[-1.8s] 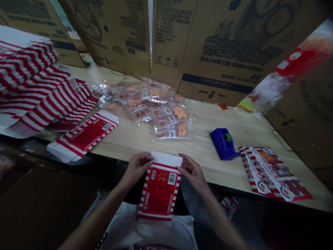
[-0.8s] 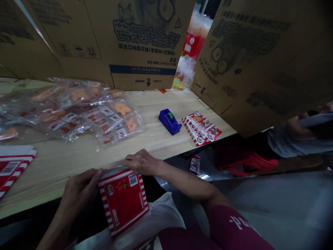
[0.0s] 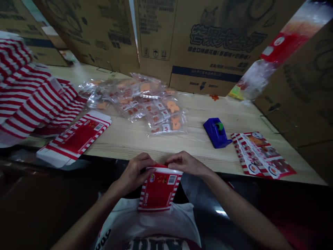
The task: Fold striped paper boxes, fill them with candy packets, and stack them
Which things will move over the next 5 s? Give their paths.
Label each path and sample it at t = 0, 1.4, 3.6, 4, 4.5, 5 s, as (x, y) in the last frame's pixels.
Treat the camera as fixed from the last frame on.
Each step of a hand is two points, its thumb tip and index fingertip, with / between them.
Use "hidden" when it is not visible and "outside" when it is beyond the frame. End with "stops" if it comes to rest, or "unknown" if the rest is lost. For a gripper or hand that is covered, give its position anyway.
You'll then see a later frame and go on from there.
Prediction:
red striped paper box: (160, 188) (158, 185) (156, 169) (145, 175) (142, 179) (140, 182)
left hand: (154, 168)/(156, 167) (149, 163)/(153, 164) (152, 148)/(149, 141) (157, 143)/(155, 141) (161, 155)/(163, 153) (158, 154)/(159, 151)
right hand: (167, 167)/(165, 168) (171, 164)/(171, 164) (223, 143)/(219, 144) (218, 148)/(216, 150) (162, 158)/(169, 158) (162, 157)/(168, 156)

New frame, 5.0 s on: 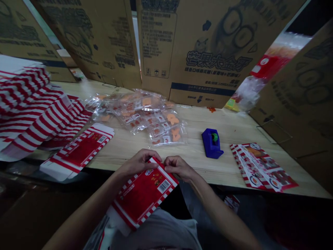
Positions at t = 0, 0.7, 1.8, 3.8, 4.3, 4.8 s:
red striped paper box: (143, 195) (137, 165) (140, 166) hidden (156, 199) (156, 203)
clear candy packet: (168, 137) (169, 133) (183, 168) hidden hidden hidden
left hand: (161, 166)/(161, 163) (115, 166)/(107, 165) (143, 183)/(147, 154) unknown
right hand: (164, 169)/(169, 169) (174, 131)/(176, 137) (174, 150)/(172, 148) unknown

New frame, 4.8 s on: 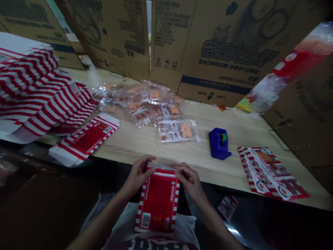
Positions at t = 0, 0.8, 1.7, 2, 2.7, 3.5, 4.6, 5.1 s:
red striped paper box: (159, 199) (158, 202) (164, 194) (166, 194) (165, 200) (153, 198) hidden (286, 174)
left hand: (156, 169)/(155, 163) (151, 168)/(151, 170) (160, 167)/(156, 169) (163, 171)/(158, 168) (162, 169)/(160, 167) (174, 171)/(173, 170) (124, 144)/(116, 126) (102, 143)/(90, 125)
right hand: (176, 173)/(174, 170) (170, 171)/(173, 175) (233, 151)/(232, 152) (228, 148)/(226, 150) unknown

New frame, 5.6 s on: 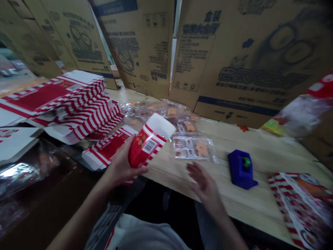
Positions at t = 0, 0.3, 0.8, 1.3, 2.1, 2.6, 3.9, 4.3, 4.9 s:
red striped paper box: (147, 146) (173, 166) (180, 178) (180, 189) (173, 203) (172, 212) (170, 215) (170, 214) (173, 214)
left hand: (145, 166)/(134, 135) (169, 187)/(158, 154) (169, 180)/(169, 175) (170, 175)/(172, 171) (168, 176)/(168, 162) (167, 174)/(166, 170) (165, 182)/(167, 179) (164, 178)/(165, 179) (167, 181)/(169, 180)

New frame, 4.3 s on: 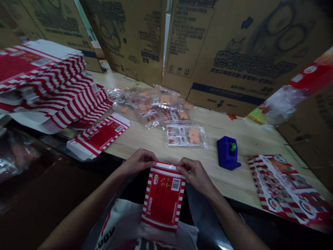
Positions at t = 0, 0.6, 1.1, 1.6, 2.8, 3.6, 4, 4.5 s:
red striped paper box: (164, 196) (165, 196) (170, 197) (171, 198) (185, 195) (182, 181) (181, 182) (157, 159)
left hand: (158, 164)/(159, 165) (161, 167)/(162, 166) (167, 169)/(165, 167) (169, 171)/(165, 167) (185, 187)/(187, 184) (180, 189)/(187, 182) (175, 185)/(180, 182) (135, 148)/(130, 143)
right hand: (177, 167)/(178, 172) (200, 170)/(197, 164) (237, 158)/(236, 160) unknown

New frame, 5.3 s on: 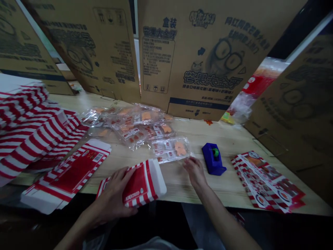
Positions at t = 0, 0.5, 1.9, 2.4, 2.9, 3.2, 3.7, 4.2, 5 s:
red striped paper box: (134, 183) (143, 174) (145, 182) (145, 177) (161, 211) (163, 228) (163, 234) (163, 242) (163, 244)
clear candy packet: (172, 149) (174, 143) (185, 179) hidden hidden hidden hidden hidden hidden
left hand: (132, 204)/(135, 169) (147, 191)/(146, 161) (150, 205)/(154, 169) (152, 194)/(147, 162) (152, 199)/(144, 176) (154, 208)/(152, 185) (154, 196)/(148, 202) (154, 200)/(155, 204) (154, 205)/(156, 205)
right hand: (186, 155)/(187, 156) (184, 143)/(187, 146) (198, 171)/(199, 164) (170, 179)/(174, 171) (179, 188)/(183, 178) (180, 199)/(179, 185) (177, 196)/(180, 197) (178, 196)/(173, 200) (176, 204)/(175, 202)

